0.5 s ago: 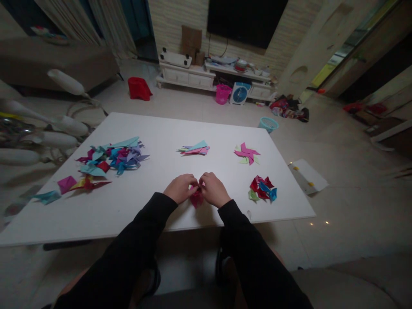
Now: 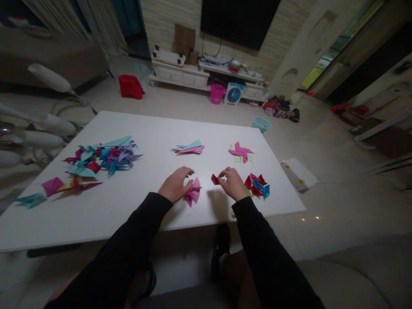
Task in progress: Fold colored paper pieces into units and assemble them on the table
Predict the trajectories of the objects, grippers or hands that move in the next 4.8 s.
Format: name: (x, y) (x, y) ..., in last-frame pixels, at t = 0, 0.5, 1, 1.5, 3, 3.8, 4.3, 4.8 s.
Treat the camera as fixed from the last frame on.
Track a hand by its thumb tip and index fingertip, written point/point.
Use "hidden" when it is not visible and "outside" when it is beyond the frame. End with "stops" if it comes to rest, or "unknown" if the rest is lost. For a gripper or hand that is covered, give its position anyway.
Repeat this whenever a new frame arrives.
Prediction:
small dark red folded paper unit: (215, 179) (256, 181) (262, 186) (259, 193) hidden hidden hidden hidden
teal folded paper unit: (31, 201) (31, 201) (31, 201) (31, 201) (31, 201) (129, 187) (181, 180) (200, 185)
left hand: (192, 181)/(195, 176) (191, 178)/(194, 173) (191, 179)/(194, 175) (191, 179)/(194, 174) (109, 179)/(103, 175) unknown
right hand: (220, 178)/(220, 180) (259, 179)/(259, 181) (263, 189)/(263, 191) (261, 196)/(259, 196) (205, 183)/(204, 186) (202, 182)/(202, 185) (208, 181)/(207, 183) (205, 187)/(204, 186)

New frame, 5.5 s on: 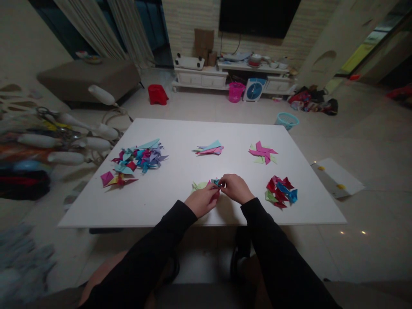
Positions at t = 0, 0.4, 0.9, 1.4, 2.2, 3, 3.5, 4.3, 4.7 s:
teal folded paper unit: (218, 184) (216, 180) (216, 182) (214, 182) (210, 182) (209, 177) (210, 178) (213, 179) (249, 178)
left hand: (216, 200)/(220, 196) (215, 202)/(221, 193) (215, 204)/(219, 196) (215, 205)/(219, 194) (209, 180)/(207, 178) (211, 179)/(206, 174) (210, 179)/(203, 178) (211, 177)/(209, 180) (217, 185)/(215, 182)
right hand: (221, 187)/(220, 187) (221, 184)/(220, 185) (218, 184)/(219, 184) (218, 184)/(218, 184) (216, 182)/(215, 184) (212, 179)/(213, 182) (213, 179)/(214, 181) (216, 180)/(216, 183) (251, 180)/(250, 182)

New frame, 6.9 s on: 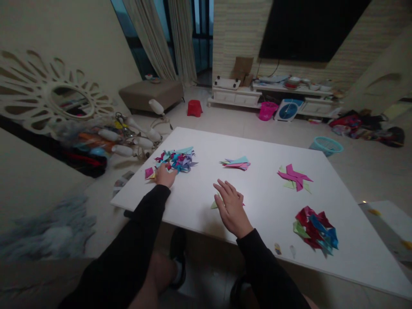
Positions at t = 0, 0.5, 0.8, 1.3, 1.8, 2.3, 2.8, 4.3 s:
red origami crane: (164, 178) (164, 178) (164, 178) (161, 175) (202, 175) (235, 182) (233, 181) (233, 184)
right hand: (216, 196)/(212, 186) (216, 199)/(213, 200) (215, 200)/(214, 203) (216, 202)/(215, 203) (228, 197)/(225, 190) (245, 184)/(244, 179) (239, 182)/(237, 182) (232, 184)/(232, 184)

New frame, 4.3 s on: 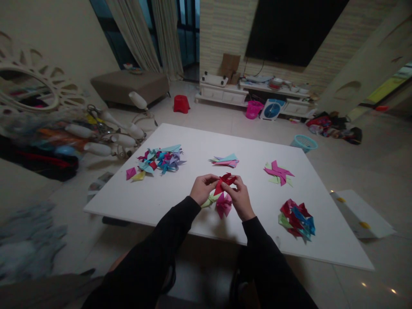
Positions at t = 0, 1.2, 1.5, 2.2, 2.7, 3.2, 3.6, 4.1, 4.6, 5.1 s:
red origami crane: (224, 183) (233, 183) (237, 185) (219, 188) stops
blue origami crane: hidden (164, 167) (164, 167) (164, 167) (164, 167) (164, 167) (164, 167) (199, 176) (219, 185) (222, 186)
left hand: (223, 183)/(221, 181) (217, 182)/(215, 176) (213, 181)/(212, 175) (208, 177)/(208, 173) (208, 178)/(208, 174) (174, 174)/(172, 172) unknown
right hand: (222, 182)/(223, 183) (241, 179)/(241, 181) (242, 184)/(243, 186) (226, 185)/(224, 182) (224, 190)/(224, 191) (228, 188)/(229, 190) (228, 187)/(229, 189) (228, 187)/(229, 191) (220, 188)/(219, 187) (227, 187)/(226, 189)

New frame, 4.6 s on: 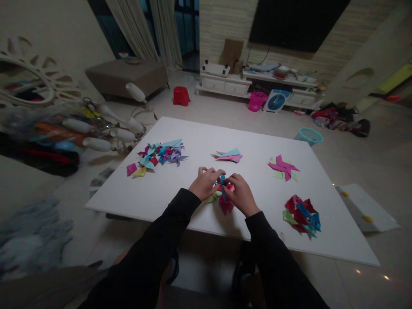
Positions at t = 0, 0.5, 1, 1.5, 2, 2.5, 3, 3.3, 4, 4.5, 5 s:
blue origami crane: (223, 182) (226, 185) (226, 185) (239, 185) (244, 194) (239, 199) (242, 201) stops
lavender origami crane: (180, 159) (180, 159) (180, 159) (180, 159) (180, 159) (180, 159) (180, 159) (180, 159) (180, 159) (214, 172) (226, 185)
left hand: (219, 184)/(225, 176) (218, 181)/(221, 176) (225, 180)/(226, 180) (218, 177)/(222, 171) (216, 177)/(222, 171) (215, 179)/(221, 172) (213, 178)/(217, 171) (201, 174)/(198, 168) (188, 167)/(184, 163) (209, 172)/(208, 171) (222, 183)/(225, 177)
right hand: (224, 185)/(222, 184) (231, 184)/(230, 186) (230, 183)/(229, 186) (245, 184)/(244, 185) (253, 194)/(249, 193) (247, 196)/(243, 194) (245, 193)/(243, 191) (246, 193)/(244, 191) (250, 189)/(247, 189) (244, 186)/(242, 187) (231, 185)/(230, 186)

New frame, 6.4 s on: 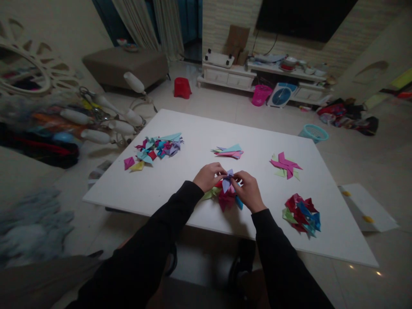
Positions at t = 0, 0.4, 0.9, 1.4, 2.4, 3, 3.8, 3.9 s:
lavender origami crane: (227, 180) (229, 181) (227, 184) (227, 189) (231, 209) stops
left hand: (226, 175)/(227, 176) (226, 179)/(226, 180) (225, 182)/(225, 183) (222, 183)/(226, 183) (221, 180)/(225, 180) (196, 169)/(197, 161) (177, 164)/(171, 154) (177, 163)/(172, 155)
right hand: (233, 179)/(232, 181) (235, 181)/(234, 182) (234, 182)/(232, 185) (235, 187)/(236, 191) (240, 206)/(240, 206) (232, 198)/(233, 200) (237, 196)/(240, 198) (238, 195)/(240, 198)

